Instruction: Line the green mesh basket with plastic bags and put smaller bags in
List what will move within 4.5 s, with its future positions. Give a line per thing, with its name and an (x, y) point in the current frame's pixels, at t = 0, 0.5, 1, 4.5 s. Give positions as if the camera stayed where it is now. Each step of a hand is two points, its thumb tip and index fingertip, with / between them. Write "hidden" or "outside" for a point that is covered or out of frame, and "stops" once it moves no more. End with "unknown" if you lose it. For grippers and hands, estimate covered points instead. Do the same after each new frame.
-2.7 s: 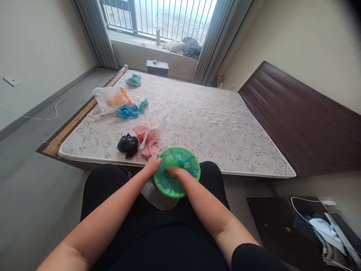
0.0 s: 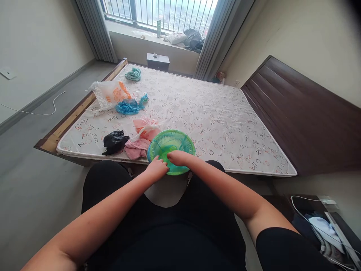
small black plastic bag: (116, 142) (116, 142) (116, 142) (150, 171)
right hand: (170, 158)/(169, 159) (167, 151)/(166, 147) (170, 151)/(167, 153) (141, 184)/(140, 172)

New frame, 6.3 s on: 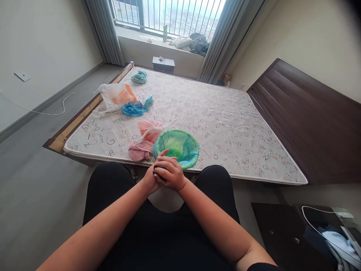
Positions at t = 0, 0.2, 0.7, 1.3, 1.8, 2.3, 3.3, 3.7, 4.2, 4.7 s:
small black plastic bag: (159, 172) (161, 157) (173, 144) (176, 156) stops
left hand: (164, 160)/(167, 157) (165, 161)/(170, 156) (155, 155)/(153, 153) (152, 152)/(150, 153) (151, 151)/(150, 151) (150, 151)/(150, 151) (158, 158)/(153, 155) (164, 160)/(160, 160) (157, 157)/(156, 157) (157, 150)/(156, 150)
right hand: (153, 176)/(152, 177) (161, 160)/(163, 164) (173, 147)/(172, 141) (199, 131)/(196, 130) (204, 151)/(204, 151) (200, 152)/(199, 151) (196, 148)/(195, 149) (192, 154)/(192, 153) (192, 152)/(193, 152) (197, 148)/(196, 151)

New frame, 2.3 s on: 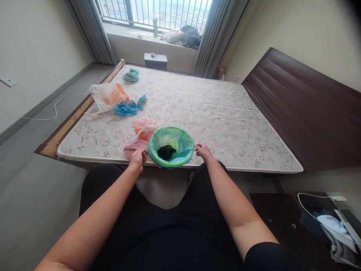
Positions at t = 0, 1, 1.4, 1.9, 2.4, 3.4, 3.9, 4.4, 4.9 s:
left hand: (144, 150)/(144, 150) (153, 156)/(148, 154) (159, 158)/(155, 158) (152, 156)/(150, 156) (151, 149)/(150, 148) (153, 152)/(149, 148) (151, 151)/(148, 144) (150, 150)/(146, 146) (148, 155)/(144, 146)
right hand: (195, 147)/(194, 147) (191, 144)/(190, 145) (187, 150)/(187, 149) (187, 148)/(188, 148) (192, 144)/(190, 147) (192, 157)/(196, 153) (191, 159)/(196, 156) (192, 157)/(195, 156) (195, 150)/(198, 149)

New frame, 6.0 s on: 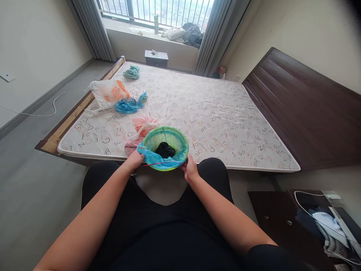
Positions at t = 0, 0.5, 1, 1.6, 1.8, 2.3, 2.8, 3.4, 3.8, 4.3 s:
green mesh basket: (166, 148) (167, 158) (167, 159) (169, 156) (167, 158) (167, 156) (168, 161) (169, 166) (166, 141) (166, 141)
blue bag with red drawstring: (164, 154) (164, 163) (168, 163) (171, 159) (172, 159) (173, 155) (173, 157) (173, 160) (172, 154) (168, 143)
left hand: (147, 155)/(148, 150) (148, 156)/(150, 149) (150, 155)/(150, 149) (151, 148)/(150, 148) (151, 147)/(149, 146) (147, 144)/(148, 144) (148, 146)/(148, 150) (151, 148)/(151, 152) (152, 146)/(153, 145) (148, 138)/(147, 136)
right hand: (188, 153)/(185, 156) (182, 154)/(184, 151) (191, 148)/(194, 147) (194, 145)/(195, 144) (199, 136)/(199, 133) (201, 133)/(201, 131) (196, 138)/(194, 136) (187, 147)/(187, 148) (190, 131)/(188, 132) (193, 140)/(192, 136)

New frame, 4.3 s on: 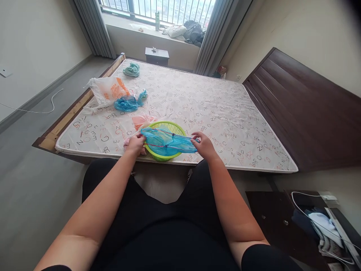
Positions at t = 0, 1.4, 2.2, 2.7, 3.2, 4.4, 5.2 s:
blue bag with red drawstring: (168, 142) (166, 144) (164, 144) (157, 142) (162, 142) (164, 141) (165, 141)
left hand: (147, 137)/(146, 135) (172, 137)/(170, 130) (156, 127)/(162, 118) (143, 118)/(144, 107) (137, 121)/(142, 113) (133, 128)/(129, 131) (129, 114)/(134, 112)
right hand: (192, 139)/(192, 136) (170, 144)/(169, 133) (161, 149)/(163, 127) (160, 145)/(158, 136) (168, 148)/(168, 138) (215, 120)/(212, 128) (220, 124)/(209, 138)

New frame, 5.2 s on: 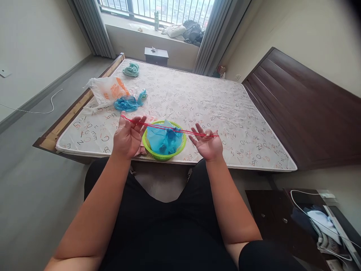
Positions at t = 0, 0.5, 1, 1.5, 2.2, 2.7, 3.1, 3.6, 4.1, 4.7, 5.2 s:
blue bag with red drawstring: (165, 140) (170, 151) (167, 149) (163, 147) (163, 148) (163, 149) (168, 153) (170, 155) (171, 153) (168, 145) (166, 142)
left hand: (130, 113)/(135, 111) (171, 137)/(170, 136) (177, 146)/(174, 146) (183, 156)/(182, 161) (174, 139)/(174, 142) (178, 152)/(179, 152) (173, 149)/(174, 153) (172, 144)/(172, 135) (171, 145)/(176, 137) (157, 139)/(155, 146) (152, 135)/(153, 143)
right hand: (220, 123)/(209, 137) (179, 135)/(176, 133) (180, 130)/(183, 134) (174, 136)/(170, 125) (167, 155)/(170, 159) (175, 143)/(171, 142) (174, 146)/(173, 144) (170, 145)/(168, 148) (177, 142)/(177, 143) (198, 136)/(201, 139) (192, 135)/(192, 133)

